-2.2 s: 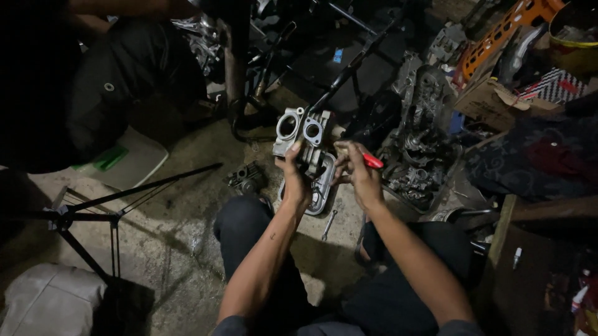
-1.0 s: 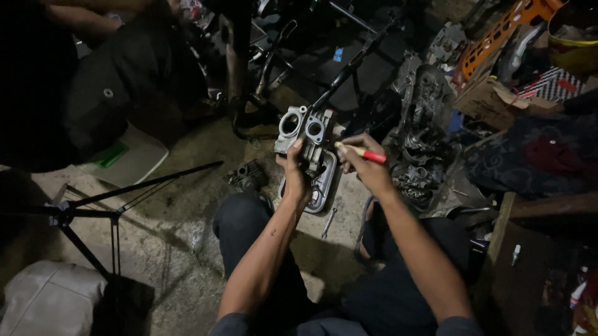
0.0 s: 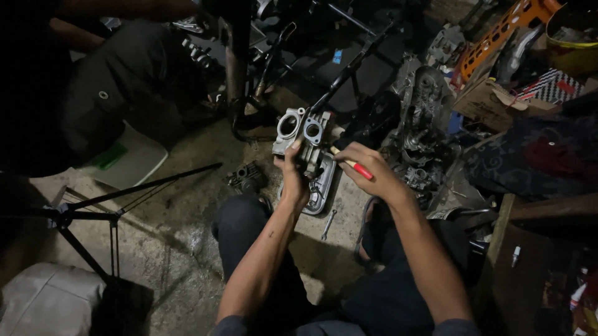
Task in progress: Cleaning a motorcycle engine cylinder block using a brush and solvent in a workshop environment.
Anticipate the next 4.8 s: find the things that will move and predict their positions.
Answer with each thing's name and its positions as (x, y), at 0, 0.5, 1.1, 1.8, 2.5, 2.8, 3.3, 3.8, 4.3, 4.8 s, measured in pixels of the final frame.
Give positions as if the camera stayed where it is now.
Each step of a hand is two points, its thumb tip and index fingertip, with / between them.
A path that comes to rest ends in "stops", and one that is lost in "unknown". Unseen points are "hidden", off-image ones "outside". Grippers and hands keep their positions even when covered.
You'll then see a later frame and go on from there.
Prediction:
silver engine cylinder head: (303, 138) (300, 138) (310, 140) (315, 140) (315, 140) (313, 140) (311, 140) (308, 138) (312, 141) (300, 145)
red-tipped wooden paintbrush: (346, 160) (371, 143) (366, 162) (377, 152) (360, 158) (356, 161) (365, 155) (393, 150) (369, 156) (402, 142)
left hand: (297, 143)/(282, 151) (279, 134)/(292, 135) (288, 139)/(305, 135) (275, 138)/(315, 136) (280, 139)/(318, 141) (279, 138)/(318, 140) (282, 137)/(310, 141) (303, 145)/(284, 148) (309, 148)/(284, 149) (283, 143)/(295, 143)
right hand: (341, 163)/(334, 158) (372, 138)/(372, 137) (358, 157)/(354, 149) (374, 146)/(369, 146) (357, 151)/(352, 147) (353, 156)/(350, 158) (360, 147)/(356, 152) (396, 143)/(389, 145) (369, 149)/(365, 154) (396, 138)/(398, 141)

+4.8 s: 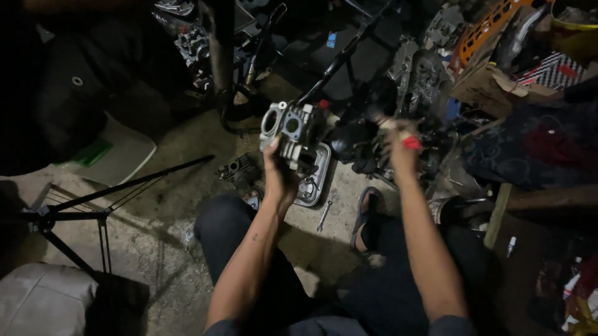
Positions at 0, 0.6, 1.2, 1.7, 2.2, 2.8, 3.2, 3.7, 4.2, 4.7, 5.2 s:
red-tipped wooden paintbrush: (396, 131) (324, 197) (316, 192) (325, 207) stops
dark cleaning rag: (364, 162) (364, 162) (364, 162) (342, 153) (353, 149) (327, 94) (308, 126) (316, 129) (369, 138) (361, 146) hidden
red-capped plastic solvent bottle: (322, 114) (322, 114) (322, 114) (322, 114) (322, 114) (322, 114) (322, 114) (322, 114) (322, 114) (322, 114) (312, 104)
left hand: (273, 135)/(286, 133) (273, 132)/(276, 134) (269, 125)/(282, 138) (259, 134)/(292, 136) (260, 133)/(298, 136) (263, 132)/(305, 131) (262, 135)/(295, 133) (272, 136)/(291, 133) (259, 132)/(298, 134) (256, 126)/(289, 129) (257, 130)/(290, 134)
right hand: (391, 126)/(394, 129) (320, 196)/(317, 191) (313, 199)/(316, 198) (333, 162)/(342, 155) (364, 140)/(370, 145) (345, 93)/(349, 82) (314, 139)/(316, 132) (321, 136)/(318, 135) (374, 130)/(376, 128) (371, 143)/(386, 136) (303, 123)/(326, 112)

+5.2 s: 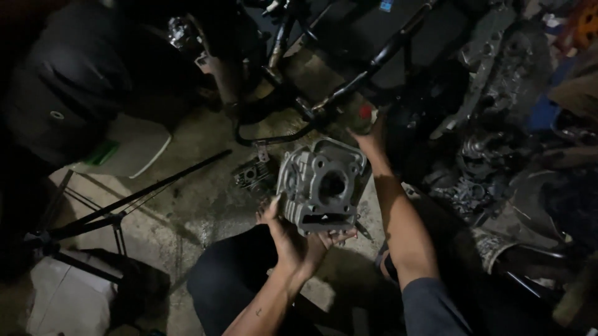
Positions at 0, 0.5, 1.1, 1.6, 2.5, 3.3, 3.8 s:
silver engine cylinder head: (320, 189) (327, 196) (342, 200) (339, 213) (359, 218) (370, 231) (374, 229)
red-capped plastic solvent bottle: (358, 122) (390, 134) outside outside outside outside outside
left hand: (271, 190)/(319, 180) (273, 199)/(325, 185) (286, 205)/(347, 192) (290, 218)/(346, 205) (316, 218)/(361, 213) (318, 226)/(376, 220) (324, 224)/(383, 226)
right hand: (345, 123)/(377, 107) (372, 112)/(398, 94) (451, 196)/(472, 136) (403, 276)/(413, 226) (403, 279)/(412, 230) (420, 293)/(427, 240) (428, 292)/(438, 243)

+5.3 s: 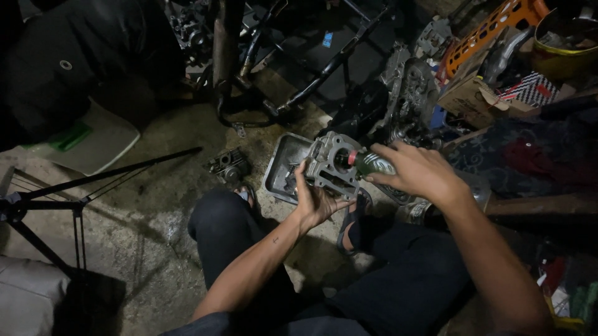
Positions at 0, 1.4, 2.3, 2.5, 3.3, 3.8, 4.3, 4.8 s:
silver engine cylinder head: (335, 164) (327, 160) (325, 160) (323, 163) (328, 161) (330, 163) (329, 160) (322, 155)
left hand: (303, 154)/(335, 173) (309, 156)/(321, 159) (308, 153)/(317, 163) (315, 155)/(314, 168) (297, 155)/(332, 162) (294, 155)/(337, 163) (292, 156)/(336, 166) (292, 151)/(322, 158)
right hand: (376, 179)/(376, 151) (382, 184)/(386, 161) (377, 179)/(382, 149) (373, 177)/(376, 150) (373, 179)/(377, 152) (372, 179)/(374, 151) (373, 173)/(373, 145) (373, 171)/(378, 144)

